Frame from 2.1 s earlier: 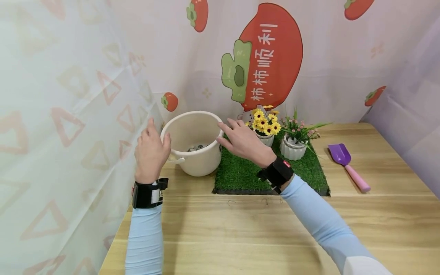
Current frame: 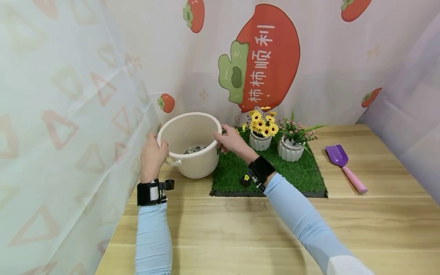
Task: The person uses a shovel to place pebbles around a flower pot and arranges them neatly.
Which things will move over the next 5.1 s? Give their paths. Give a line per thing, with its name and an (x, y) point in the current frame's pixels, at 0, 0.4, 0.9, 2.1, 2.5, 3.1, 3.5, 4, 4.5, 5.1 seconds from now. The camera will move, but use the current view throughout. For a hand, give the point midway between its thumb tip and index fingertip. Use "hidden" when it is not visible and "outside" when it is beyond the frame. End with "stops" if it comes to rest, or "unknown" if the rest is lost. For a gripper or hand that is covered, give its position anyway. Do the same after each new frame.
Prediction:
cream plastic bucket: (191, 145) (191, 145) (192, 145) (198, 145) (203, 148) (209, 154) (214, 158) (218, 162) stops
scoop of small pebbles: (192, 150) (193, 152) (193, 152) (198, 152) (203, 157) (209, 164) (214, 168) (217, 171) stops
left hand: (157, 137) (157, 140) (158, 141) (159, 141) (163, 142) (170, 151) (175, 155) (180, 157) (177, 156) (178, 152)
right hand: (212, 130) (212, 132) (214, 132) (221, 127) (229, 130) (236, 137) (239, 141) (244, 147) (244, 149) (257, 148)

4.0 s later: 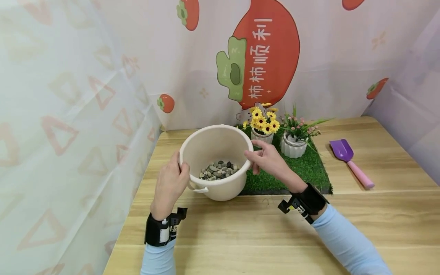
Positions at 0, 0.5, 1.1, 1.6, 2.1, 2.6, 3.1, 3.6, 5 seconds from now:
left hand: (179, 157) (177, 157) (178, 153) (179, 149) (180, 147) (181, 147) (180, 146) (183, 147) (183, 150)
right hand: (244, 146) (244, 148) (257, 147) (285, 142) (320, 134) (344, 139) (350, 149) (351, 160) (353, 170)

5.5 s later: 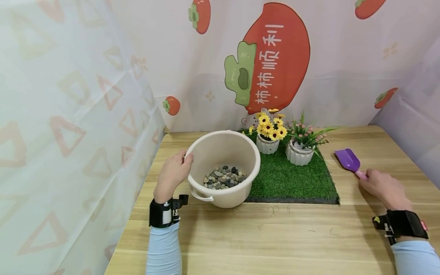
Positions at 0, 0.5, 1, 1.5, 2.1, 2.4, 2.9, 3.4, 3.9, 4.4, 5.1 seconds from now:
purple shovel with pink handle: (357, 172) (358, 172) (362, 170) (371, 168) (375, 158) (381, 150) (379, 137) (354, 131) (324, 133) (306, 134) (278, 141)
right hand: (364, 180) (364, 178) (368, 178) (375, 174) (386, 162) (394, 151) (389, 138) (368, 134) (337, 132) (317, 132) (283, 138)

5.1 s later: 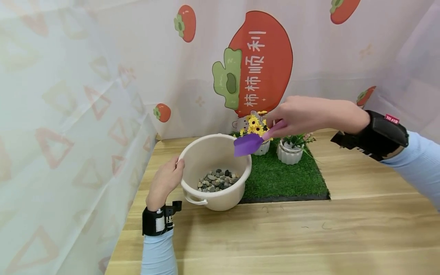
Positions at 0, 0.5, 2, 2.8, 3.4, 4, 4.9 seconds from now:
purple shovel with pink handle: (261, 138) (254, 145) (233, 160) (229, 169) (229, 170) (224, 169) (220, 172)
scoop of small pebbles: (217, 181) (217, 181) (217, 181) (217, 181) (217, 181) (209, 181) (207, 182)
right hand: (271, 137) (261, 144) (233, 157) (230, 166) (229, 166) (225, 166) (222, 168)

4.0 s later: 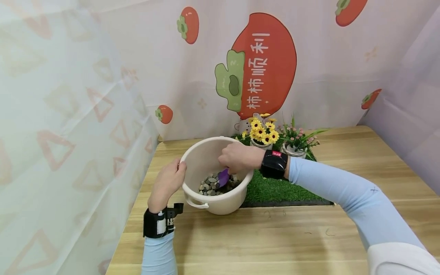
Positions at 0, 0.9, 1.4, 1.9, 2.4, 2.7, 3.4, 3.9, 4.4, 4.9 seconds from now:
purple shovel with pink handle: (225, 173) (222, 175) (221, 182) (218, 181) (215, 179) (217, 180) (216, 179) (216, 171) (217, 170) (217, 167)
scoop of small pebbles: (211, 185) (209, 186) (207, 186) (206, 186) (204, 185) (204, 187) (203, 187) (199, 178) (198, 175) (195, 168)
right hand: (227, 170) (224, 171) (223, 178) (219, 179) (216, 177) (217, 179) (217, 179) (220, 171) stops

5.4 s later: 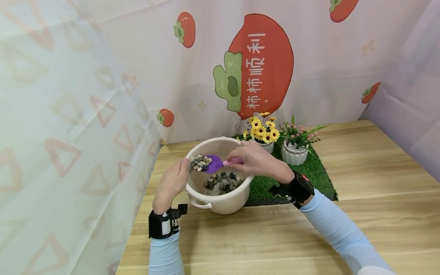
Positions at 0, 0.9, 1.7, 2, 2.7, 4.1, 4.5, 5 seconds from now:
purple shovel with pink handle: (223, 163) (235, 157) (244, 144) (249, 140) (256, 135) (260, 148) (260, 154) (261, 159)
scoop of small pebbles: (201, 163) (214, 157) (223, 142) (228, 138) (236, 131) (246, 141) hidden hidden
right hand: (224, 166) (238, 159) (250, 147) (254, 144) (259, 139) (263, 151) (262, 156) (262, 160)

